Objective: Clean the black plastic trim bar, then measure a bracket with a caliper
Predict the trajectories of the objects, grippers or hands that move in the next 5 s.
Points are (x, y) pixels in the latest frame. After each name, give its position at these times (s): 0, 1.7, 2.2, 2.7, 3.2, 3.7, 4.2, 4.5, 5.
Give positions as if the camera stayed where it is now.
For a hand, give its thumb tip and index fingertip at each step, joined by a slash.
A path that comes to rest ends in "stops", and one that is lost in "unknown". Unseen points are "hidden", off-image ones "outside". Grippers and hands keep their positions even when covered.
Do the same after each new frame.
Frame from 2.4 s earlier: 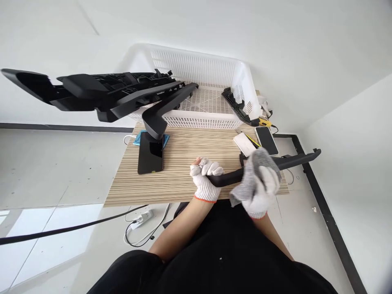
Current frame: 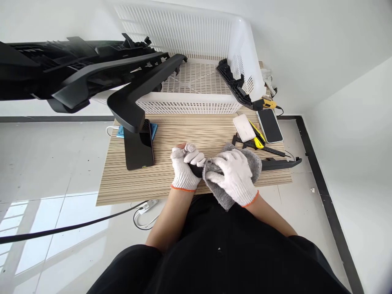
long black plastic trim bar: (265, 165) (230, 170) (230, 171) stops
gray cleaning cloth: (230, 170) (275, 167) (279, 165) (281, 164) (293, 163) (295, 159) (296, 162) (313, 152) (284, 151)
left hand: (179, 140)/(185, 153) (167, 139)/(170, 153) (169, 139)/(172, 152) (167, 140)/(171, 153) (169, 140)/(172, 153) (166, 138)/(171, 153) stops
right hand: (206, 172)/(211, 163) (267, 166)/(270, 166) unknown

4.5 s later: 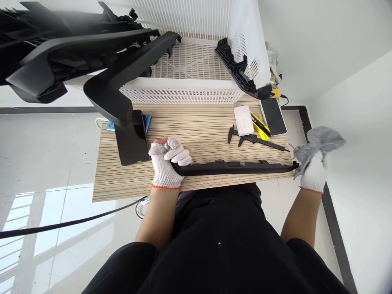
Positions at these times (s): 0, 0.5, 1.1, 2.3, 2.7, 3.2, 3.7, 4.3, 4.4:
long black plastic trim bar: (230, 168) (229, 168) (230, 167) (231, 166) (251, 163) (211, 166) (219, 167) (208, 168) (210, 169)
gray cleaning cloth: (317, 145) (287, 144) (280, 133) (276, 150) (193, 161) (228, 158) (235, 158) (227, 159) (229, 159)
black caliper: (244, 137) (244, 137) (234, 132) (227, 116) stops
flat white rectangular case: (244, 120) (244, 120) (241, 119) (238, 110) stops
right hand: (313, 149)/(308, 145) (282, 147)/(291, 152) (274, 143)/(282, 142) (263, 165)/(262, 158) (197, 170)/(201, 157) (231, 166)/(234, 155) (234, 163)/(240, 163) (231, 161)/(246, 162) (233, 161)/(247, 162)

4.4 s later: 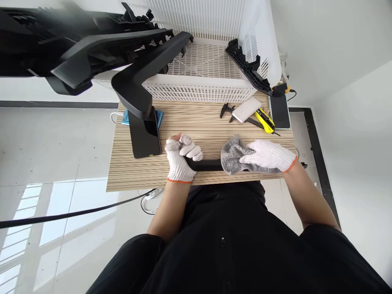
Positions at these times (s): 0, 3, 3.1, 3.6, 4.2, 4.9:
long black plastic trim bar: (217, 165) (219, 161) (219, 161) (227, 163) (262, 157) (243, 155)
gray cleaning cloth: (236, 156) (234, 151) (235, 151) (224, 151) (210, 151) (203, 152)

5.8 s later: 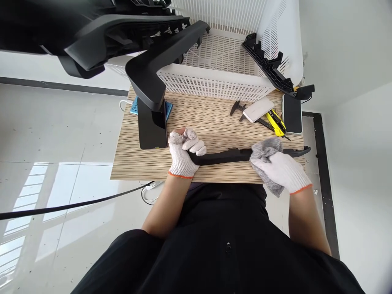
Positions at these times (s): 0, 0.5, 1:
long black plastic trim bar: (241, 155) (238, 155) (259, 152)
gray cleaning cloth: (265, 158) (258, 158) (229, 158)
right hand: (256, 157)/(260, 163) (249, 159)/(250, 165) (220, 158)/(228, 165)

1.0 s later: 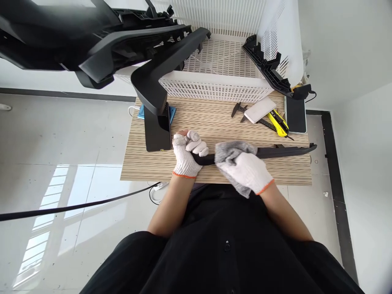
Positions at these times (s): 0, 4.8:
long black plastic trim bar: (261, 153) (247, 166)
gray cleaning cloth: (232, 159) (318, 161)
left hand: (184, 127)/(187, 140) (169, 121)/(189, 144)
right hand: (222, 160)/(230, 166) (313, 164)/(310, 157)

